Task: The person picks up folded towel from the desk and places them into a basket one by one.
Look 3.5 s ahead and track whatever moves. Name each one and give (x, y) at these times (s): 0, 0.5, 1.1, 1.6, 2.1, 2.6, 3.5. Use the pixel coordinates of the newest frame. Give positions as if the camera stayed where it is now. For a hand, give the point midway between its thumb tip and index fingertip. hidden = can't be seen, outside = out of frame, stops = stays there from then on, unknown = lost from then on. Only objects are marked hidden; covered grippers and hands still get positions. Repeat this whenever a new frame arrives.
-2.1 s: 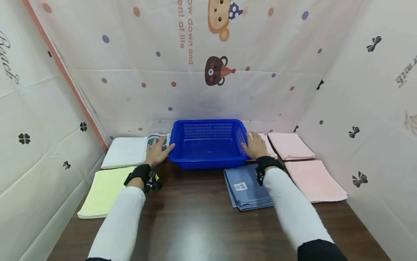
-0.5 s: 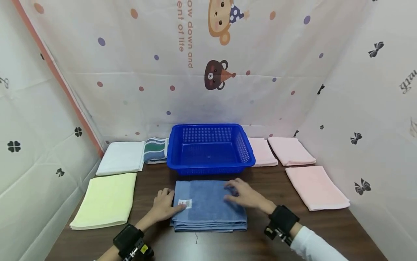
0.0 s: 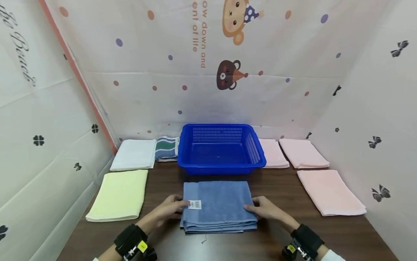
blue folded towel: (218, 206) (211, 206) (209, 197) (212, 153) (216, 134) (217, 151) (214, 153)
left hand: (186, 204) (181, 208) (176, 190) (181, 149) (191, 128) (195, 136) (189, 134)
right hand: (246, 210) (240, 198) (243, 188) (245, 150) (240, 134) (238, 153) (252, 143)

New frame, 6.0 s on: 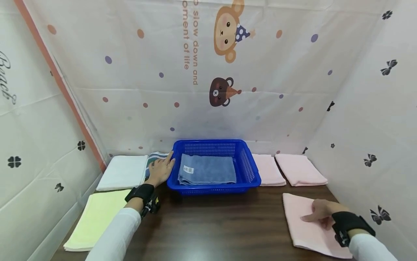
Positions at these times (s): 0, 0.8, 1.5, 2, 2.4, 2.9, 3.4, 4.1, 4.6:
pink folded towel: hidden (273, 230) (220, 232) (212, 230) (211, 230) (210, 228) (207, 231) (204, 232) (204, 205)
left hand: (173, 156) (169, 157) (188, 226) (189, 227) (192, 224) (190, 220) (187, 224) (184, 224) (183, 197)

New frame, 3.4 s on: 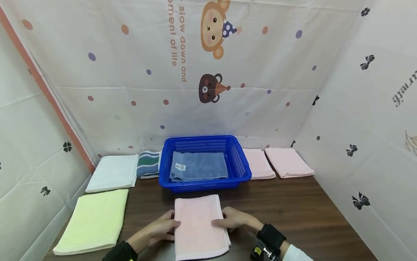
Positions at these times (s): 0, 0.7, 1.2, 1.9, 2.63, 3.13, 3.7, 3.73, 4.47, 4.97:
pink folded towel: (200, 226) (194, 229) (191, 197) (210, 146) (214, 154) (215, 163) stops
pink folded towel: (259, 164) (259, 164) (259, 164) (259, 164) (259, 164) (259, 164) (259, 164) (259, 164) (261, 165) (260, 188)
left hand: (180, 221) (177, 221) (176, 195) (199, 154) (204, 166) (171, 159) (176, 157) (176, 157) (144, 184) (167, 221)
right hand: (217, 228) (215, 223) (217, 193) (231, 151) (233, 157) (236, 164) (238, 161) (239, 160) (254, 181) (254, 214)

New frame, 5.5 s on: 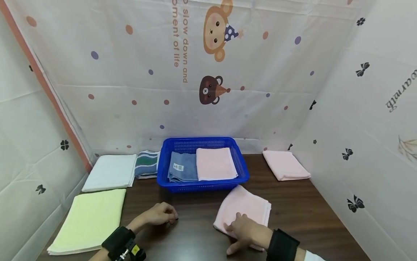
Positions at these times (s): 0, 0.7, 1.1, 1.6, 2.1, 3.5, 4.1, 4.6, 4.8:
pink folded towel: (243, 214) (190, 218) (193, 219) (190, 221) (189, 220) (188, 159) (190, 155) (189, 163) (190, 162)
left hand: (176, 222) (171, 225) (173, 228) (167, 227) (170, 220) (173, 160) (173, 154) (173, 157) (173, 159)
right hand: (226, 244) (195, 223) (213, 220) (205, 220) (207, 214) (206, 151) (204, 151) (206, 157) (206, 158)

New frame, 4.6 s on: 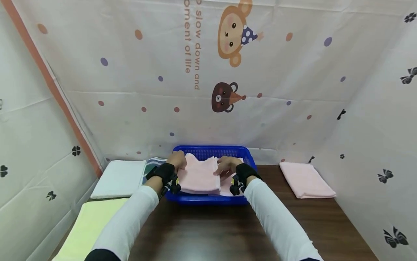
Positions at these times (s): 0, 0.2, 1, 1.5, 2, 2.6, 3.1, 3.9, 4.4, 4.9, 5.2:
pink folded towel: (199, 174) (200, 173) (201, 189) stops
pink folded towel: (307, 180) (307, 180) (307, 180) (307, 180) (310, 181) (304, 196) (302, 207) (281, 235) (243, 237) (226, 239) (226, 239)
left hand: (182, 167) (182, 168) (170, 174) (169, 174) (157, 203) (185, 224) (182, 234) (187, 239) (187, 239) (185, 234) (188, 234)
right hand: (217, 168) (217, 168) (255, 175) (256, 177) (294, 186) (291, 200) (305, 214) (289, 243) (248, 246) (243, 228) (248, 235)

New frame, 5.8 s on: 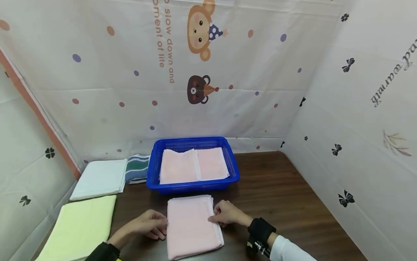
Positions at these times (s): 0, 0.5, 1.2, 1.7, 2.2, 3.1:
pink folded towel: (194, 225) (192, 227) (188, 224) (188, 226) (185, 228) (193, 187)
left hand: (169, 226) (170, 226) (171, 223) (172, 221) (169, 221) (172, 179)
right hand: (213, 224) (211, 223) (203, 216) (200, 216) (198, 222) (212, 169)

